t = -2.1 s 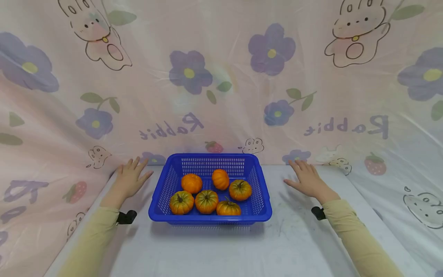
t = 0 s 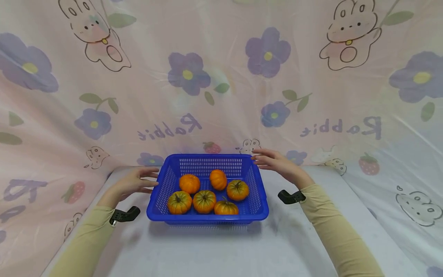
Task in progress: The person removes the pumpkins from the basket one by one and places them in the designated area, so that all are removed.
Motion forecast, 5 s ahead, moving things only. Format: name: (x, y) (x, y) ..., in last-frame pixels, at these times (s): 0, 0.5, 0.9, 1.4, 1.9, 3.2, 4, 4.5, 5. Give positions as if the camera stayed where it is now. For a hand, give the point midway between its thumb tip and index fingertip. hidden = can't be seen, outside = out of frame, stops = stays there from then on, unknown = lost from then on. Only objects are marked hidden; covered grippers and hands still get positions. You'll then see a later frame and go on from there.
small orange pumpkin with green top: (237, 191) (237, 191) (237, 191) (237, 191) (237, 191) (232, 193) stops
right hand: (257, 155) (243, 163) (235, 169) (232, 174) (231, 176) (233, 192) (231, 194) (231, 194) (230, 191)

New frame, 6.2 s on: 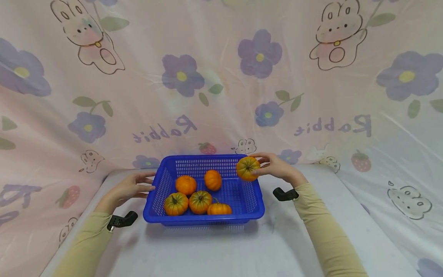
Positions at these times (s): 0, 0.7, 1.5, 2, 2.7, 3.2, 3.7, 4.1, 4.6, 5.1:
small orange pumpkin with green top: (248, 169) (271, 173) (271, 181) (268, 182) (266, 180) stops
right hand: (253, 166) (278, 170) (279, 178) (276, 180) (276, 179) (275, 177) (281, 176) (288, 167) (284, 158) (273, 155)

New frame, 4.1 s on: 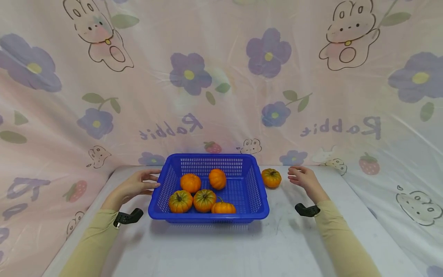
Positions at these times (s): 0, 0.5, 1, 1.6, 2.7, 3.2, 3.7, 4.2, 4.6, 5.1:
right hand: (293, 168) (290, 158) (279, 155) (262, 158) (235, 176) (231, 178) (229, 178) (224, 191) (223, 198) (222, 203)

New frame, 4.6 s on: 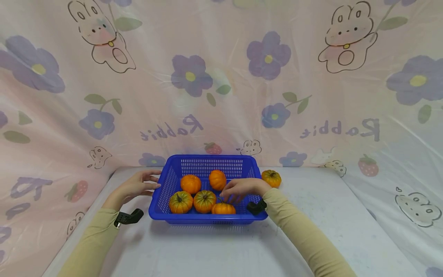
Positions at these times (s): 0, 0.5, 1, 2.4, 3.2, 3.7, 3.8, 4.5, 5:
small orange pumpkin with green top: (224, 209) (224, 209) (223, 210) (222, 208) (223, 206) (227, 197) (228, 195) (246, 182) (261, 177)
right hand: (223, 199) (223, 204) (223, 204) (222, 206) (222, 205) (227, 196) (228, 195) (250, 180) (265, 175)

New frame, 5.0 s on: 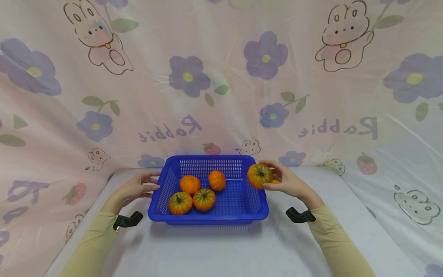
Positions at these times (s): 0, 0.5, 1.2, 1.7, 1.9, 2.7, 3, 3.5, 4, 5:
small orange pumpkin with green top: (260, 176) (277, 181) (292, 184) (292, 189) (293, 189) (291, 183) (290, 180) stops
right hand: (264, 175) (283, 178) (299, 183) (298, 187) (298, 186) (301, 183) (299, 181) (300, 179) (308, 177) (273, 162)

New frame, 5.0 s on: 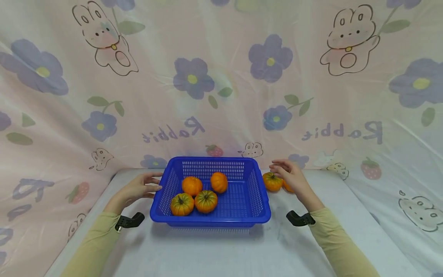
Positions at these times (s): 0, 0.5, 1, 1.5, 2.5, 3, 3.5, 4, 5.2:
small orange pumpkin with green top: (219, 182) (219, 182) (219, 182) (219, 182) (219, 182) (219, 182) (219, 183) (224, 181) (229, 180)
right hand: (275, 164) (252, 166) (235, 169) (228, 171) (221, 174) (221, 179) (221, 180) (224, 173) (229, 176)

